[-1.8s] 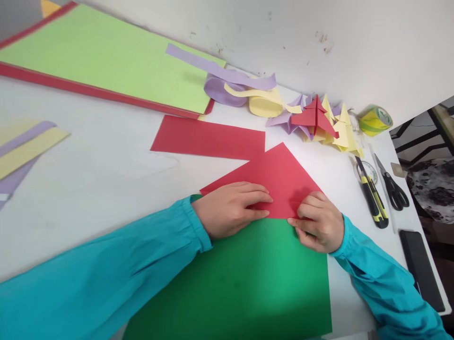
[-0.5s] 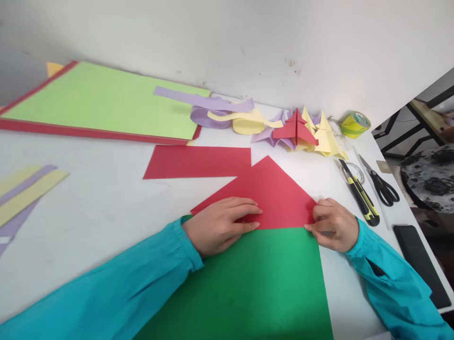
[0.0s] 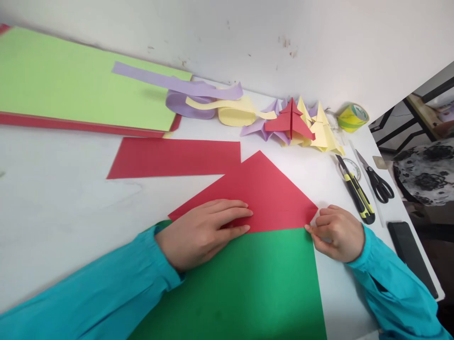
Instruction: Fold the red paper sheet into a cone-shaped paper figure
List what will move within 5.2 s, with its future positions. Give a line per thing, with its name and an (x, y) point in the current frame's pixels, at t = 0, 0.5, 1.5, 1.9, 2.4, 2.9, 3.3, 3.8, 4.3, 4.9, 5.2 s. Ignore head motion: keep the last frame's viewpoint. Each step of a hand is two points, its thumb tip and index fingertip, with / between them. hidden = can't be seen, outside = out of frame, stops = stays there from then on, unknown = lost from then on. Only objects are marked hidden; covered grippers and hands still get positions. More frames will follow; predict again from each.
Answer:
left hand: (234, 231)/(252, 228) (235, 231)/(253, 228) (241, 234)/(265, 230) (243, 232)/(257, 225) (217, 234)/(239, 236) (180, 240)/(206, 242) (166, 243)/(198, 243) (256, 265)/(272, 235) (228, 253)/(251, 239) (226, 253)/(247, 240) (231, 258)/(253, 234)
right hand: (309, 230)/(319, 241) (307, 230)/(304, 232) (275, 239)/(267, 233) (292, 231)/(288, 233) (306, 227)/(314, 239) (307, 229)/(317, 241) (307, 229)/(317, 241) (306, 228)/(317, 240) (306, 229)/(318, 242) (249, 263)/(247, 236) (250, 255)/(248, 236)

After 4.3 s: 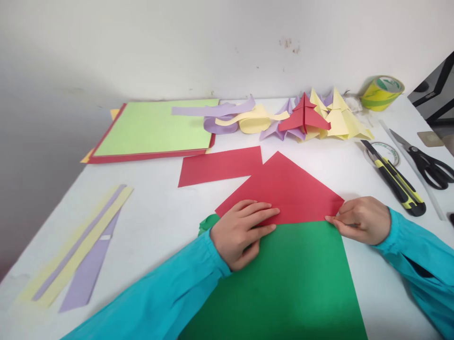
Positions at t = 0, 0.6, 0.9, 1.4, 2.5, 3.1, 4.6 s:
left hand: (258, 240)/(277, 230) (257, 240)/(273, 230) (262, 245)/(278, 225) (266, 246)/(278, 226) (235, 236)/(246, 229) (222, 236)/(234, 231) (257, 230)/(265, 223)
right hand: (330, 220)/(347, 235) (276, 250)/(273, 227) (277, 243)/(274, 227) (281, 232)/(282, 230) (331, 222)/(362, 230) (333, 220)/(362, 230) (333, 222)/(351, 234)

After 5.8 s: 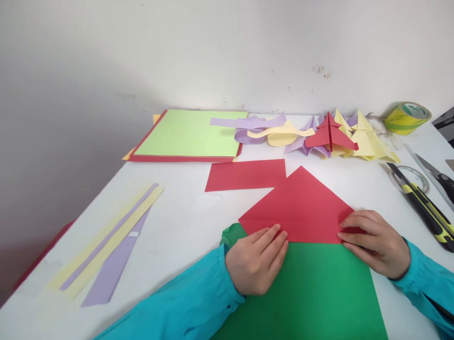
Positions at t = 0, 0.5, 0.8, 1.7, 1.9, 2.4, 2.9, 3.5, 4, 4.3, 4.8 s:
left hand: (282, 254)/(289, 245) (283, 256)/(289, 245) (283, 255)/(289, 245) (283, 254)/(288, 245) (283, 255)/(289, 245) (282, 255)/(288, 245) (283, 258)/(288, 246) (282, 257)/(288, 246) (282, 255)/(288, 245) (281, 258)/(288, 245) (281, 264)/(289, 248)
right hand: (348, 242)/(338, 238) (348, 242)/(338, 238) (347, 242)/(338, 237) (347, 242)/(338, 238) (347, 242)/(339, 239) (347, 242)/(338, 238) (348, 242)/(339, 239) (348, 242)/(338, 239) (348, 242)/(338, 239) (347, 242)/(339, 240) (335, 249)/(331, 238)

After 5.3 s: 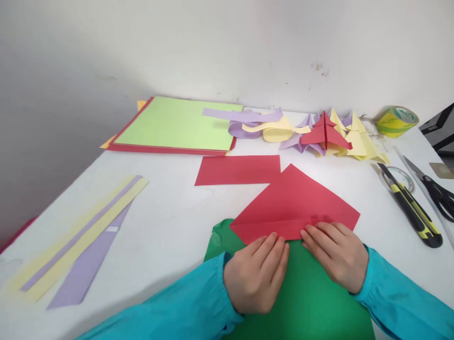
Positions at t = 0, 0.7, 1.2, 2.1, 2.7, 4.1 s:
red folded triangular paper sheet: (293, 208) (289, 214) (288, 213) (289, 214) (296, 215) (301, 214)
left hand: (278, 268)/(290, 250) (286, 261)/(290, 251) (284, 259)/(289, 250) (287, 265)/(294, 251) (292, 266)/(297, 252) (252, 250)/(256, 247)
right hand: (310, 244)/(301, 235) (306, 260)/(297, 250) (342, 251)/(336, 249) (317, 258)/(305, 249) (319, 261)/(305, 255) (324, 255)/(311, 251)

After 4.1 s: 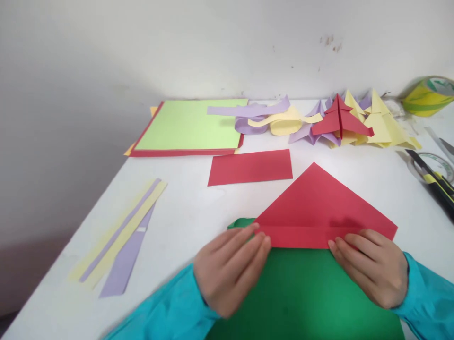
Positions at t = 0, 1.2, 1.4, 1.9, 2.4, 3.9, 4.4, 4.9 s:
red folded triangular paper sheet: (317, 212) (309, 213) (311, 214) (306, 217) (308, 219) (315, 221) (321, 218) (327, 210)
left hand: (268, 250)/(271, 247) (308, 267)/(316, 250) (311, 269)/(317, 251) (303, 268)/(311, 250) (305, 273)/(313, 254) (315, 278)/(323, 257) (300, 269)/(308, 250) (269, 244)/(277, 235)
right hand: (345, 255)/(330, 250) (336, 271)/(318, 255) (334, 269)/(318, 256) (352, 258)/(346, 255) (345, 275)/(330, 235) (339, 274)/(322, 258) (341, 255)/(331, 251) (343, 244)/(336, 242)

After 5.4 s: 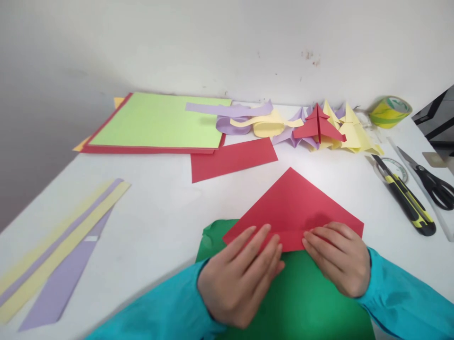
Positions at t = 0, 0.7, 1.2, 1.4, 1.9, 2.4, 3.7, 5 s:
red folded triangular paper sheet: (292, 215) (280, 216) (272, 208) (271, 206) (280, 213) (281, 211) (280, 210) (280, 206)
left hand: (275, 261)/(280, 248) (267, 267)/(281, 250) (259, 253)/(273, 241) (257, 248)/(269, 239) (265, 258)/(280, 246) (271, 248)/(278, 241) (260, 256)/(272, 242) (258, 225)/(260, 231)
right hand: (314, 250)/(303, 246) (316, 246)/(310, 241) (341, 228)/(335, 224) (350, 218)/(346, 216) (320, 243)/(317, 240) (327, 239)/(319, 235) (317, 239)/(314, 232) (313, 225)/(324, 232)

